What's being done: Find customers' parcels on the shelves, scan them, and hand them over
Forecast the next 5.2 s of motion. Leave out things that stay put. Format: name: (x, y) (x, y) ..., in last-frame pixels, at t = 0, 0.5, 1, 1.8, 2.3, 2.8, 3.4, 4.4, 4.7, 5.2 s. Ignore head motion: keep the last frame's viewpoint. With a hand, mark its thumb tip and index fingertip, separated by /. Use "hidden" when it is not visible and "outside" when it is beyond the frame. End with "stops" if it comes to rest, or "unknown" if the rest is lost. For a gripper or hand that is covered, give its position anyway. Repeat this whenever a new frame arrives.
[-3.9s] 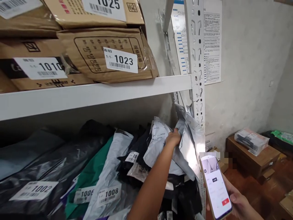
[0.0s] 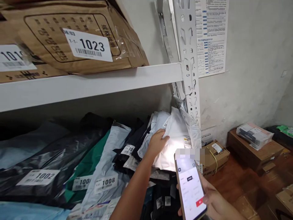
smartphone: (190, 185) (193, 193) (193, 187) (194, 184) (195, 178) (193, 180) (192, 183) (192, 190) (192, 189) (193, 187)
right hand: (201, 207)/(185, 173) (199, 212)/(188, 169) (198, 205)/(189, 167) (198, 213)/(190, 167) (191, 210)/(192, 165) (190, 218)/(189, 168) outside/(190, 166) outside/(188, 173) outside/(190, 170) outside/(190, 172)

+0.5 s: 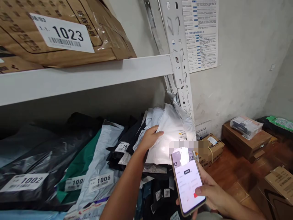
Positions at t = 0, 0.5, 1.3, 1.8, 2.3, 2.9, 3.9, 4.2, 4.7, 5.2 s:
smartphone: (188, 181) (188, 176) (189, 173) (190, 168) (188, 170) (188, 172) (187, 178) (187, 178) (188, 176) (188, 176)
right hand: (193, 196)/(183, 161) (192, 190)/(184, 159) (192, 197)/(185, 159) (186, 196)/(187, 157) (185, 202)/(184, 160) (185, 205)/(185, 158) (185, 215)/(184, 164) (186, 217)/(185, 162) (190, 204)/(185, 163) (185, 207)/(185, 164)

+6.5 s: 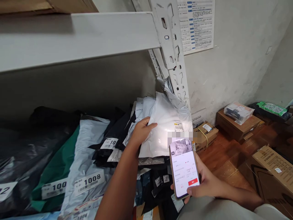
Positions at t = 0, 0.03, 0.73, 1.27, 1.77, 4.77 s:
smartphone: (184, 167) (184, 167) (184, 167) (185, 167) (185, 175) (242, 186)
white poly mailer with yellow-marked label: (164, 126) (164, 126) (164, 126) (164, 126) (164, 125) (173, 129)
pale blue-gray poly mailer: (144, 110) (144, 110) (144, 110) (144, 110) (145, 112) (156, 140)
left hand: (157, 124)/(156, 124) (156, 124)/(156, 124) (157, 124)/(156, 124) (157, 124)/(156, 124) (159, 123)/(152, 117) unknown
right hand: (186, 201)/(182, 153) (188, 200)/(182, 153) (186, 197)/(182, 152) (187, 189)/(181, 154) (196, 195)/(181, 156) (248, 188)/(229, 173)

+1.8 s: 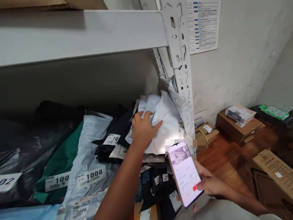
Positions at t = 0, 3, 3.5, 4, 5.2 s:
smartphone: (185, 174) (242, 189) outside hidden hidden
white poly mailer with yellow-marked label: (166, 123) (174, 129) stops
pale blue-gray poly mailer: (147, 110) (157, 139) stops
right hand: (196, 195)/(182, 156) (247, 191)/(228, 175) outside unknown

